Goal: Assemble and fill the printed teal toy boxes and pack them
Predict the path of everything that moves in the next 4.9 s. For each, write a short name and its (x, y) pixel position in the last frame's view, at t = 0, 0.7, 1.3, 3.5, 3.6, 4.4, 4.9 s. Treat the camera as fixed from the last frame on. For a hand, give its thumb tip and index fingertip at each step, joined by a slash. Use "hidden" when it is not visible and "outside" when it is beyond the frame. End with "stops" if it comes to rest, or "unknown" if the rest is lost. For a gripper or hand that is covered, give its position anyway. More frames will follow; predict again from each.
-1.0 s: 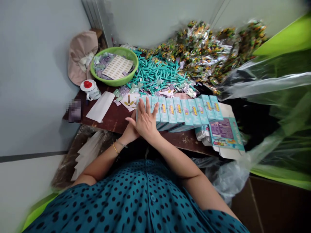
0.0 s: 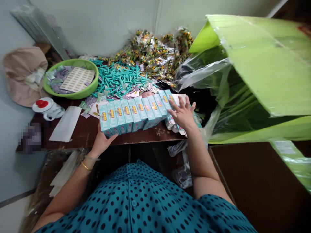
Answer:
row of teal toy boxes: (136, 113) (135, 113) (131, 113) hidden hidden (135, 114) (126, 123)
teal toy box: (171, 100) (171, 100) (168, 101) (175, 101) (175, 101) (168, 101) (161, 112)
left hand: (116, 134)/(106, 120) (117, 133)/(110, 125) (104, 126)/(90, 109) unknown
right hand: (168, 109)/(170, 101) (180, 105)/(181, 103) (167, 101)/(166, 96) (178, 95)/(178, 100) (178, 96)/(178, 100) (165, 93)/(164, 101) (162, 125)/(163, 121)

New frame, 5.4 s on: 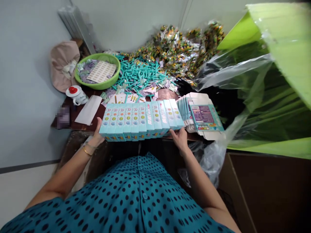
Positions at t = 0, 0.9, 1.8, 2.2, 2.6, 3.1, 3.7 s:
row of teal toy boxes: (142, 120) (141, 119) (134, 120) (139, 120) (138, 119) (135, 120) (140, 117)
teal toy box: (163, 116) (163, 116) (173, 136) (161, 108) stops
teal toy box: (150, 118) (149, 118) (148, 114) (149, 114) (150, 118) (152, 129) (152, 118)
left hand: (100, 116)/(114, 115) (141, 140)/(140, 121) (155, 141)/(159, 125) (155, 140)/(159, 125) (151, 138)/(149, 121) (144, 145)/(148, 124) (123, 131)/(117, 114)
right hand: (168, 128)/(171, 125) (159, 114)/(157, 107) (178, 132)/(179, 123) (166, 141)/(164, 140) (151, 101)/(150, 98) (151, 118)/(152, 116) (166, 136)/(168, 136)

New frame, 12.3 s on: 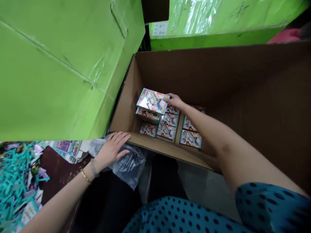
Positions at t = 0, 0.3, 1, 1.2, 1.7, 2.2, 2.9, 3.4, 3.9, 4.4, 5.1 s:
teal toy box: (153, 101) (186, 130) (194, 108) stops
teal toy box: hidden (150, 108) (150, 108) (149, 108) (172, 115) (192, 121) stops
teal toy box: hidden hidden hidden hidden (149, 105) (151, 104) (153, 98) (180, 116) (166, 112) stops
teal toy box: hidden hidden hidden hidden hidden hidden hidden (149, 107) (149, 107) (149, 107) (148, 113)
left hand: (129, 150)/(130, 137) (132, 144)/(131, 141) (128, 141)/(132, 139) (133, 147)/(135, 141) (163, 156)/(166, 143) (157, 138)/(156, 130) (152, 138)/(154, 131) (155, 135)/(155, 129) (155, 138)/(156, 130) (155, 135)/(154, 129) (156, 134)/(155, 127)
right hand: (164, 99)/(164, 95) (182, 115)/(184, 114) (165, 102)/(163, 109) (156, 105)/(158, 107) unknown

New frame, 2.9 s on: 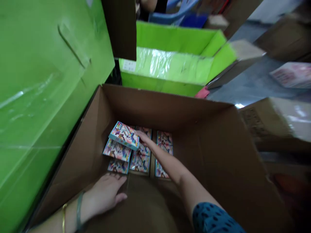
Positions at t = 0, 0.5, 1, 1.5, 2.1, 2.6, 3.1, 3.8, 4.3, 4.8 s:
teal toy box: (124, 135) (154, 148) (140, 145) (138, 148) (138, 148) (138, 148) (138, 148) hidden hidden hidden
teal toy box: hidden (120, 145) (120, 145) (120, 145) (119, 151) (130, 155) (138, 158) (139, 161) stops
teal toy box: hidden hidden hidden hidden hidden (122, 145) (122, 145) (130, 139) (144, 145) (143, 145)
left hand: (124, 193)/(126, 178) (128, 190)/(128, 176) (128, 195)/(129, 177) (128, 189)/(127, 176) (129, 188)/(127, 172) (125, 201)/(123, 188) (125, 200)/(125, 184) (123, 194)/(125, 179) (125, 191)/(127, 174) (124, 188)/(126, 173)
right hand: (134, 129)/(133, 132) (160, 144)/(162, 145) (144, 135)/(143, 137) (131, 139)/(132, 137) (128, 152)/(132, 150) unknown

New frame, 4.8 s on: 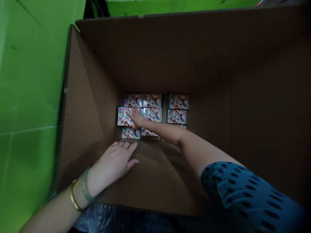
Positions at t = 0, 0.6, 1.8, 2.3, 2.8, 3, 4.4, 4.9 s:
teal toy box: (129, 116) (177, 119) stops
right hand: (133, 128)/(127, 111) (164, 129)/(164, 116) (169, 140)/(170, 140) unknown

